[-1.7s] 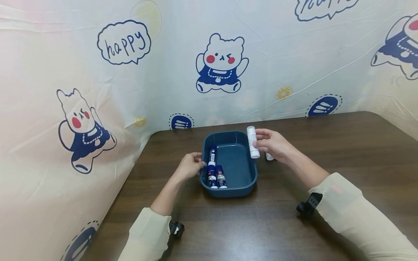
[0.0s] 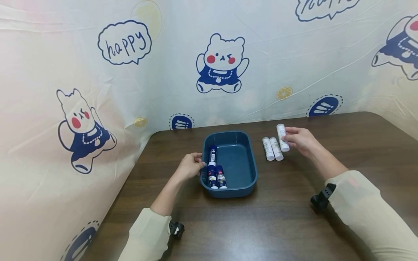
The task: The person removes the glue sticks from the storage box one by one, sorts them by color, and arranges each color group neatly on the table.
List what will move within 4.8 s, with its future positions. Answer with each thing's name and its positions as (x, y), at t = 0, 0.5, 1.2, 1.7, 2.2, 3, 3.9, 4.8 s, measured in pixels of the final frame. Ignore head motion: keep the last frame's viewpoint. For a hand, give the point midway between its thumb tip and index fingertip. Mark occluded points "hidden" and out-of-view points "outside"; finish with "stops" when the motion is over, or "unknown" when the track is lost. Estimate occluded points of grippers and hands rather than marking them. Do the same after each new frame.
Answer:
white glue stick: (283, 138) (285, 141) (285, 144) (284, 146) stops
right hand: (277, 133) (279, 137) (279, 141) (279, 143) stops

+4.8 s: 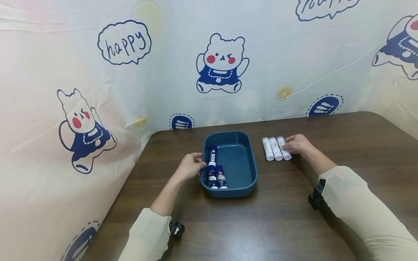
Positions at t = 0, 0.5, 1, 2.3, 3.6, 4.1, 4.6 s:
right hand: (278, 145) (278, 144) (279, 142) (278, 144) (244, 137) (231, 145) (222, 156)

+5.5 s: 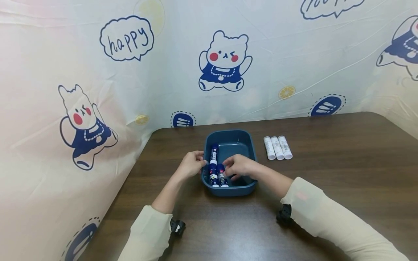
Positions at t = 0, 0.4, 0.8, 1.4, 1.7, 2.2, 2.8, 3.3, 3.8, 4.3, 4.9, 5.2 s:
blue glue stick: (223, 176) (223, 176) (223, 176) (223, 175) (222, 175) (221, 174) (220, 171) (219, 169) (219, 166) (220, 162) (231, 156) (236, 154)
right hand: (217, 170) (217, 171) (216, 173) (216, 173) (216, 173) (215, 171) (214, 167) (213, 164) (214, 161) (216, 156) (227, 151) (233, 150)

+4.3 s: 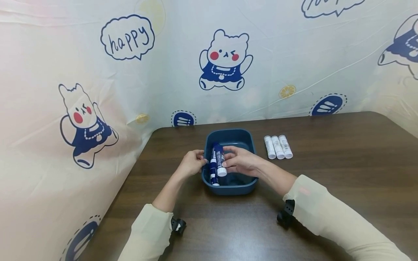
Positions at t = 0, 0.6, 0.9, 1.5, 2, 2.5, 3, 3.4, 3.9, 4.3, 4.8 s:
blue glue stick: (220, 161) (231, 155) (236, 153) (251, 151) (265, 155) (272, 162) (277, 168) (278, 174) stops
right hand: (216, 156) (227, 150) (233, 149) (248, 147) (262, 150) (269, 157) (273, 163) (272, 169) (273, 171) stops

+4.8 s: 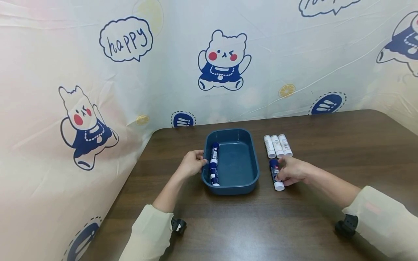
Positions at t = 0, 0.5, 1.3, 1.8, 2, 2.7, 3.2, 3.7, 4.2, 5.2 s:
right hand: (271, 173) (272, 173) (273, 170) (274, 161) (271, 157) (256, 148) (241, 150) (228, 156) (216, 163) (210, 172)

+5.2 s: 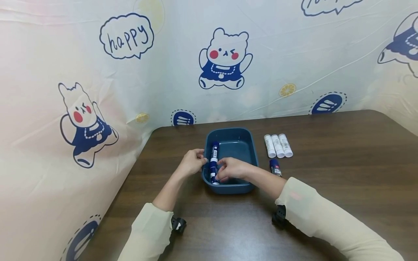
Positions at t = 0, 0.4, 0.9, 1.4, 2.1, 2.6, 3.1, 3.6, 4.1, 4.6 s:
blue glue stick: (214, 173) (213, 173) (214, 172) (213, 172) (213, 171) (212, 169) (212, 164) (211, 161) (216, 159) (226, 158)
right hand: (210, 171) (209, 173) (207, 175) (208, 173) (208, 171) (207, 167) (207, 162) (207, 158) (212, 156) (223, 155)

